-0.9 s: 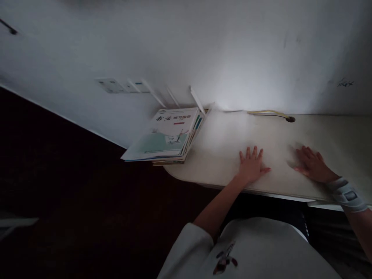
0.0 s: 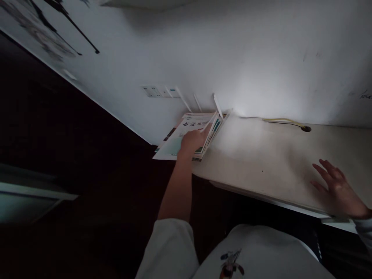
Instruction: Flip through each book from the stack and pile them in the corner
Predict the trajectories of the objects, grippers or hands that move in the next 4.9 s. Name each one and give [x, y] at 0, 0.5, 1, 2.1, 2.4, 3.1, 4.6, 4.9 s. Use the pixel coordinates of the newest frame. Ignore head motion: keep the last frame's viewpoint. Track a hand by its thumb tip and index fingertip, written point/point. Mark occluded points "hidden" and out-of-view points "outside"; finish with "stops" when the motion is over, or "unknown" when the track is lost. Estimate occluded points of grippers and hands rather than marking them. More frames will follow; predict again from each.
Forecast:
white and green calligraphy book: [184, 135] [216, 88] [305, 138] [311, 153] [314, 152] [297, 162] [288, 158] [289, 159]
clear plastic book cover: [279, 163] [279, 163] [279, 163] [279, 163] [279, 163] [279, 163] [343, 172] [344, 174]
left hand: [204, 133]/[203, 136] [184, 102]/[180, 115] [296, 120]/[279, 130] [298, 151]/[305, 153] [303, 154]/[303, 160] [248, 155]/[247, 156] [300, 187]/[309, 184] [300, 186]/[309, 184]
right hand: [314, 182]/[313, 167] [308, 188]/[303, 179] [314, 171]/[311, 149] [316, 175]/[318, 153] [320, 174]/[320, 153] [353, 176]/[343, 167] [336, 185]/[333, 174] [341, 184]/[333, 176]

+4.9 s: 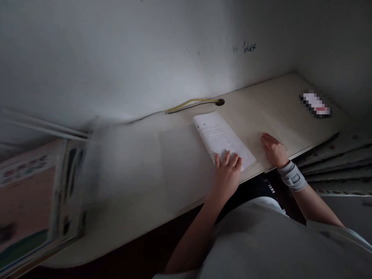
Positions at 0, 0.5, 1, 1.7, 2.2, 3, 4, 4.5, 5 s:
white and green calligraphy book: [212, 151] [212, 151] [211, 151] [224, 151] [224, 151] [223, 152] [223, 150] [226, 150] [226, 151]
clear plastic book cover: [259, 139] [256, 139] [258, 137] [259, 136] [258, 136] [260, 134] [257, 133] [261, 135] [264, 133]
left hand: [236, 168]/[243, 160] [236, 168]/[243, 160] [244, 162]/[249, 153] [261, 162]/[263, 157] [255, 144]/[255, 141] [251, 128]/[246, 117] [235, 142]/[230, 126] [234, 141]/[227, 124] [237, 141]/[224, 127]
right hand: [264, 143]/[258, 138] [257, 147]/[256, 139] [265, 143]/[261, 140] [265, 143]/[262, 139] [262, 146]/[260, 141] [258, 147]/[258, 139] [259, 150]/[260, 138] [241, 181]/[236, 157] [265, 138]/[264, 126]

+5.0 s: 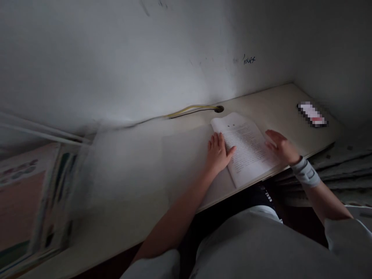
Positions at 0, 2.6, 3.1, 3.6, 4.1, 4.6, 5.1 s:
white and green calligraphy book: [224, 159] [205, 163] [195, 164] [192, 169] [196, 173] [190, 174] [194, 172]
clear plastic book cover: [262, 142] [197, 157] [183, 163] [182, 171] [188, 174] [185, 175] [190, 174]
right hand: [263, 146]/[262, 134] [190, 160]/[185, 141] [177, 170]/[168, 142] [203, 208]/[185, 178] [218, 198]/[209, 195] [205, 204]/[201, 200] [214, 202]/[207, 199]

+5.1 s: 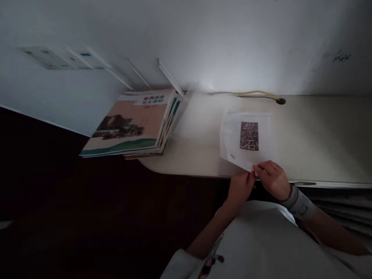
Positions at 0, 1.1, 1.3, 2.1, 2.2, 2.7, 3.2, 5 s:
white and green calligraphy book: [248, 143] [245, 144] [245, 143] [306, 143] [300, 146] [295, 146] stops
clear plastic book cover: [244, 143] [243, 142] [245, 141] [292, 136] [280, 134] [255, 141] [253, 141] [260, 143]
left hand: [253, 173]/[254, 183] [222, 148]/[224, 148] [225, 141]/[226, 146] [297, 115]/[296, 125] [269, 120]/[265, 128] [262, 145]/[258, 130] [267, 150]/[260, 136] [294, 168]/[289, 147]
right hand: [258, 173]/[251, 168] [265, 160]/[268, 147] [265, 160]/[267, 147] [332, 128]/[312, 134] [319, 142]/[312, 137] [272, 140]/[271, 128] [268, 143]/[265, 132] [321, 149]/[317, 146]

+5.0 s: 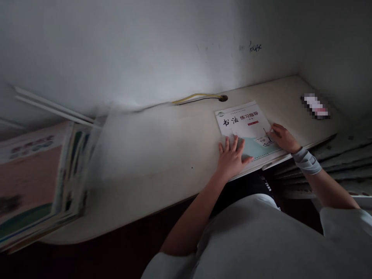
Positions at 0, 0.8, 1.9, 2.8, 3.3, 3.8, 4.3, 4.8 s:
white and green calligraphy book: [247, 138] [243, 136] [227, 140] [246, 139] [237, 143] [230, 143] [233, 141] [234, 140]
clear plastic book cover: [212, 149] [212, 149] [212, 149] [192, 154] [184, 160] stops
left hand: [252, 158]/[243, 141] [255, 136]/[251, 145] [213, 150]/[210, 159] [215, 153]/[200, 142] [207, 157]/[193, 146] [204, 158]/[194, 147] [201, 160]/[194, 147] [198, 162]/[195, 147]
right hand: [268, 133]/[266, 130] [257, 144]/[251, 126] [232, 145]/[229, 126] [218, 138]/[216, 122] [201, 147]/[201, 138] [232, 186]/[214, 170] [224, 170]/[218, 168] [216, 185]/[209, 182]

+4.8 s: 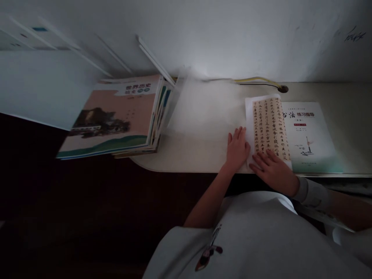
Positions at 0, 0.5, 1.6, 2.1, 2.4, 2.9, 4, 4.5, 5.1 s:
white and green calligraphy book: [288, 136] [286, 135] [283, 137] [279, 137] [280, 138] [278, 138] [278, 138] stops
left hand: [244, 143]/[245, 129] [242, 143]/[245, 129] [277, 167]/[286, 155] [271, 166]/[279, 153] [283, 166]/[287, 156] [274, 167]/[279, 155] [281, 167]/[288, 156] [271, 165]/[277, 153] [275, 168]/[279, 157]
right hand: [257, 171]/[250, 166] [253, 174]/[246, 167] [262, 117]/[263, 101] [261, 113]/[262, 98] [266, 106]/[268, 97] [259, 117]/[261, 103] [255, 117]/[257, 105] [263, 102]/[262, 102] [262, 102]/[262, 104]

